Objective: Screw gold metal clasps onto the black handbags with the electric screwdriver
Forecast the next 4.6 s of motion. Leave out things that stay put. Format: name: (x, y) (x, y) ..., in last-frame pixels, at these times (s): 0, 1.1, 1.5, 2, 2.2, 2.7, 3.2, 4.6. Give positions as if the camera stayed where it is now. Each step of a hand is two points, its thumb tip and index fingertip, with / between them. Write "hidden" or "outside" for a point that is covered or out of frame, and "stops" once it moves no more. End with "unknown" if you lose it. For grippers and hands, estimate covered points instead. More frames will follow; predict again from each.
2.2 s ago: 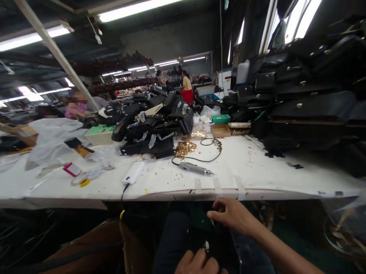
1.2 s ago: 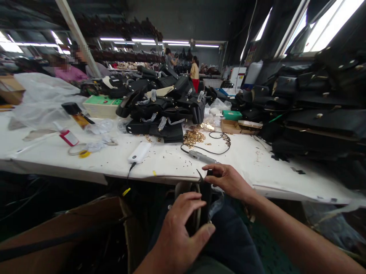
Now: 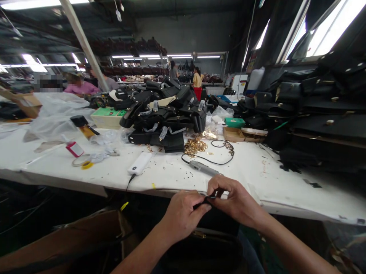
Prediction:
black handbag with beige lining: (205, 237) (200, 202) (194, 199) (186, 203) (177, 209) (186, 223) (203, 222) (194, 220)
gold clasp plate: hidden (207, 151) (208, 154) (190, 156) (181, 160) (185, 178) (201, 177) (194, 178)
left hand: (208, 206)/(204, 213) (194, 187)/(188, 192) (190, 188)/(193, 189) (184, 185)/(188, 185) (177, 180)/(179, 185) (183, 182)/(185, 185) (199, 180)/(199, 179) (194, 179)/(195, 178)
right hand: (211, 199)/(210, 200) (211, 153)/(210, 152) (209, 154)/(210, 154) (192, 158)/(191, 160) (181, 164)/(183, 162) (186, 178)/(186, 179) (203, 176)/(201, 179) (197, 177)/(194, 179)

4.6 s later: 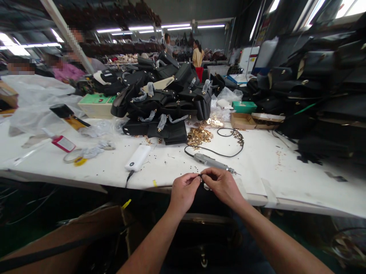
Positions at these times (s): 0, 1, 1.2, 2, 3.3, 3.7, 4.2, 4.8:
black handbag with beige lining: (203, 228) (199, 232) (202, 248) (202, 224) (200, 221) (200, 223) (201, 220) (200, 219)
gold clasp plate: (201, 178) (206, 190) (204, 195) (201, 179) stops
left hand: (201, 178)/(202, 177) (206, 208)/(207, 198) (209, 219)/(202, 214) (197, 189)/(198, 184) (198, 186)/(200, 186) stops
right hand: (204, 177)/(200, 178) (209, 186)/(206, 187) (208, 191)/(205, 192) (205, 178)/(202, 177) (201, 174)/(200, 177) (203, 180)/(200, 177) stops

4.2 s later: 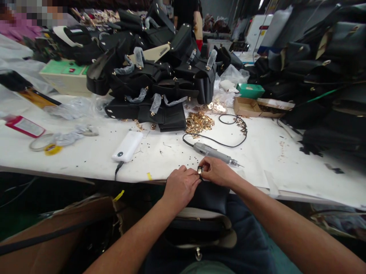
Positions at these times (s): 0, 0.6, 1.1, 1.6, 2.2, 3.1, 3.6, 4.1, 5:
black handbag with beige lining: (201, 217) (201, 216) (204, 220) (201, 222) (201, 220) (205, 199) (207, 193) (208, 187) (201, 205)
right hand: (205, 175)/(200, 170) (204, 174)/(201, 169) (203, 174)/(200, 169) (204, 174)/(201, 170) (204, 176)/(200, 169) (202, 173)/(199, 167) (236, 139)/(233, 137) (242, 132)/(241, 132) (240, 124)/(242, 127)

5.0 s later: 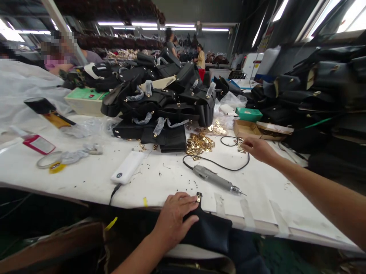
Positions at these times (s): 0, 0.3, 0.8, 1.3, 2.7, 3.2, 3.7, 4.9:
black handbag with beige lining: (200, 242) (197, 257) (198, 258) (198, 258) (197, 247) (198, 250) (198, 254) (200, 258)
gold clasp backing plate: (241, 142) (205, 192) (199, 198) (199, 201) (200, 197) (200, 196) (200, 199) (200, 199)
left hand: (195, 218)/(199, 207) (197, 218)/(200, 207) (197, 220)/(200, 206) (198, 219)/(200, 207) (197, 217)/(202, 203) (197, 217)/(202, 201) (195, 216)/(199, 194) (197, 216)/(203, 203)
right hand: (241, 147)/(243, 150) (207, 188)/(211, 192) (201, 197)/(200, 193) (201, 198)/(199, 195) (204, 203)/(199, 198) stops

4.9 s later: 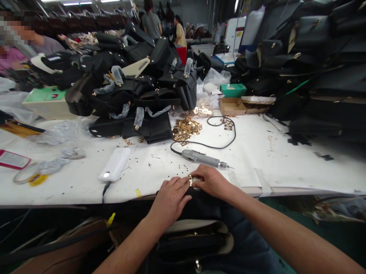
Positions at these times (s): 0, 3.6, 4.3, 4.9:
grey electric screwdriver: (203, 159) (299, 123) (210, 152) (208, 156)
right hand: (195, 182)/(191, 180) (286, 125)/(287, 126) (197, 153)/(200, 157) (194, 157)/(198, 163)

